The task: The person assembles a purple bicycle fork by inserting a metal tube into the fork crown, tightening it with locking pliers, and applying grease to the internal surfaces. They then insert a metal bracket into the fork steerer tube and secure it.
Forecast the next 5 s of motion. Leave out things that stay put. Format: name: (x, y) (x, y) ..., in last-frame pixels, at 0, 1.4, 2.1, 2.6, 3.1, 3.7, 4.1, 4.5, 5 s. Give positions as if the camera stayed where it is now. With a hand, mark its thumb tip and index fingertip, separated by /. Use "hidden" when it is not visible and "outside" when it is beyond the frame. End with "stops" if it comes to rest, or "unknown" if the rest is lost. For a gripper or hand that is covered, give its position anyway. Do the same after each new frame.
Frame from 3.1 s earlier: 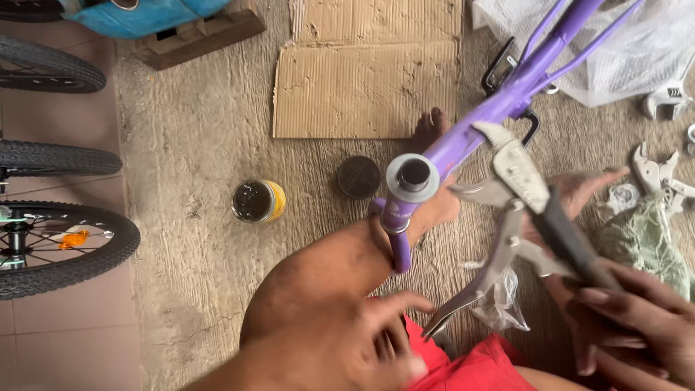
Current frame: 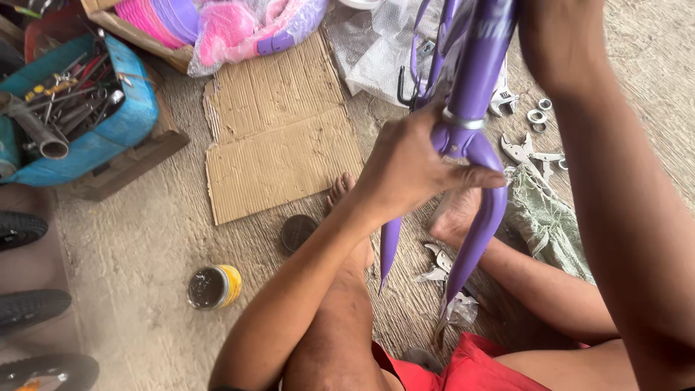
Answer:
purple bicycle frame with fork: (472, 92) (457, 126) (452, 138) (469, 135) (458, 139) (442, 145) (448, 145) (432, 142) (436, 119)
left hand: (496, 186)/(480, 113) (487, 216)/(468, 182) (481, 216)/(463, 204) (486, 224)/(473, 204) (484, 214)/(467, 201) (470, 217)/(454, 209) (469, 219)/(456, 210) (459, 219)/(445, 210) (462, 193)/(445, 180)
right hand: outside (446, 241)/(448, 232) (443, 243)/(441, 220) (460, 243)/(460, 228) (441, 237)/(438, 233) (433, 247)/(428, 229) (434, 242)/(429, 234) (435, 240)/(432, 233) (427, 212)/(425, 196)

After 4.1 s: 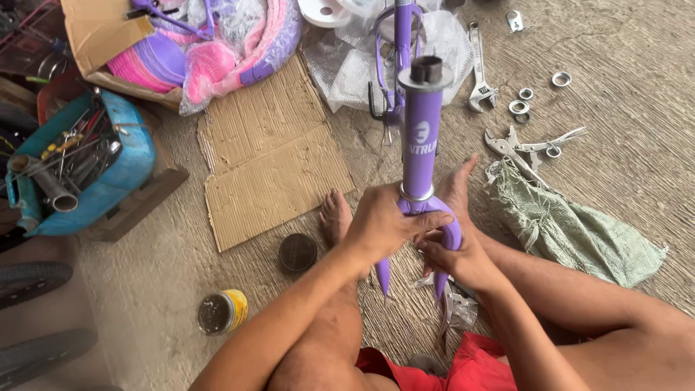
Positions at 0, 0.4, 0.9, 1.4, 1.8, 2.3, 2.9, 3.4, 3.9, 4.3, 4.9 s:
purple bicycle frame with fork: (418, 150) (402, 149) (401, 127) (348, 123) (309, 109) (308, 104) (360, 129) (353, 137) (378, 130) (386, 110) (318, 121)
left hand: (442, 220)/(431, 213) (432, 222)/(420, 214) (431, 196)/(417, 185) (355, 184)/(342, 181) (272, 193)/(262, 188) (252, 165)/(211, 141) (293, 185)/(252, 164) (276, 192)/(266, 163) (312, 208)/(301, 159) (321, 178)/(309, 160) (270, 177)/(234, 156)
right hand: (422, 245)/(417, 237) (423, 242)/(419, 235) (411, 216)/(408, 201) (400, 165)/(396, 118) (333, 123)/(318, 94) (362, 110)/(355, 104) (385, 135)/(374, 118) (369, 140)/(365, 133) (401, 138)/(396, 133) (403, 129)/(385, 116) (346, 299)/(339, 290)

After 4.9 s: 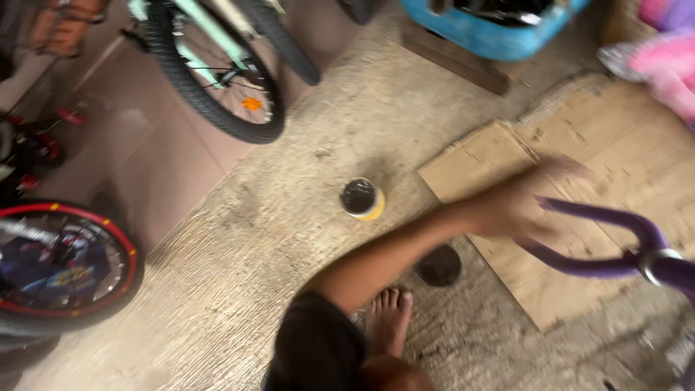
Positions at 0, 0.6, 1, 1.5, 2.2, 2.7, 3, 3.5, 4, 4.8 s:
purple bicycle frame with fork: (662, 266) (598, 243) (594, 241) (597, 245) outside outside outside outside outside outside
mint green bicycle's front wheel: (217, 74) (221, 73) (226, 69) (226, 75) (251, 108) stops
left hand: (551, 235)/(574, 181) (239, 107)/(201, 106) (263, 102)/(227, 107) (247, 109)/(213, 113) (462, 155)/(440, 120) (693, 326)/outside (615, 258)/(644, 221) (582, 264)/(637, 228) (577, 274)/(642, 247) (603, 291)/(593, 284)
right hand: (410, 320)/(417, 307) (383, 301)/(397, 295) (382, 307)/(397, 304) (380, 309)/(397, 305) (611, 341)/(619, 338) outside outside outside outside outside

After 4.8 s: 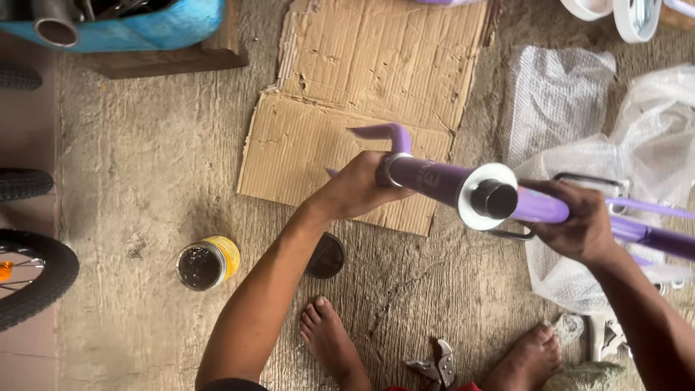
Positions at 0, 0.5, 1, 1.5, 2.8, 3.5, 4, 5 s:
purple bicycle frame with fork: (538, 206) (525, 213) (525, 207) (540, 197) outside outside outside outside
left hand: (414, 189)/(407, 186) (414, 198)/(406, 192) (418, 190)/(415, 168) (423, 180)/(416, 176) (554, 330)/(510, 184) unknown
right hand: (518, 216)/(522, 182) (514, 233)/(517, 186) (519, 221)/(517, 184) (522, 216)/(527, 178) outside outside outside outside

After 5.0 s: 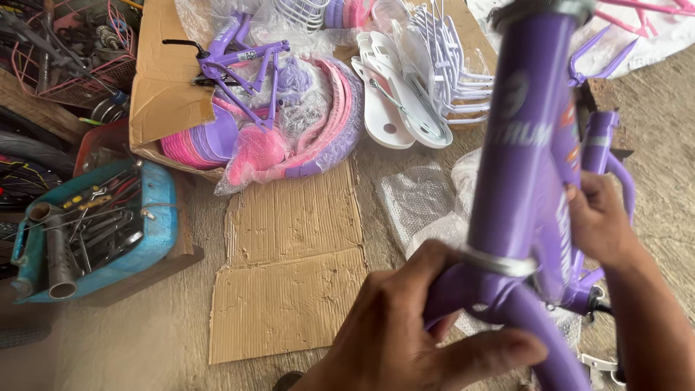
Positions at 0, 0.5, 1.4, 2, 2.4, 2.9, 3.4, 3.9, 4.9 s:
purple bicycle frame with fork: (543, 190) (604, 173) (372, 246) (382, 294) stops
left hand: (536, 346)/(496, 291) (617, 308)/(577, 259) (307, 273)/(301, 259) (280, 322)/(294, 275) (282, 354)/(286, 294) (295, 344)/(291, 295) (292, 341)/(276, 299) (299, 342)/(275, 297) (308, 338)/(284, 293)
right hand: (566, 187)/(547, 198) (601, 182)/(589, 184) (395, 269)/(395, 237) (391, 303)/(389, 276) (398, 304)/(397, 279) (403, 299)/(400, 279) (400, 302)/(400, 281) (400, 305)/(396, 279) (398, 305)/(394, 276)

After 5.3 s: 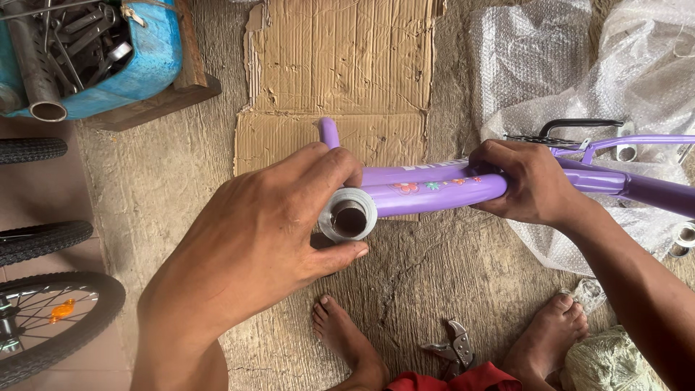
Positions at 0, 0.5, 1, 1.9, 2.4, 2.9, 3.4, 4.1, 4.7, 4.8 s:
purple bicycle frame with fork: (462, 188) (459, 193) (472, 183) (496, 184) stops
silver locking pliers: (632, 304) (632, 304) (632, 304) (637, 307) (634, 296) (655, 302) stops
small clear plastic parts bag: (590, 293) (590, 293) (590, 293) (590, 293) (590, 293) (585, 302) (573, 307) (556, 302) (543, 303) (544, 303)
pale green woven sack: (610, 361) (610, 361) (610, 361) (610, 361) outside outside stops
left hand: (361, 253)/(346, 184) (340, 261)/(337, 195) (342, 235)/(350, 183) (464, 242)/(489, 223) (511, 277)/(546, 265) (535, 260)/(569, 249) (536, 281)/(546, 256) (529, 300)/(525, 292) (518, 297)/(523, 289) (519, 296)/(525, 288)
right hand: (470, 200)/(476, 166) (460, 204)/(475, 175) (587, 330)/(609, 297) (590, 305)/(591, 289) (661, 333)/(676, 328) (565, 308)/(586, 288) (554, 313)/(560, 301) (569, 307)/(557, 297) (547, 313)/(542, 305) (548, 311)/(543, 304)

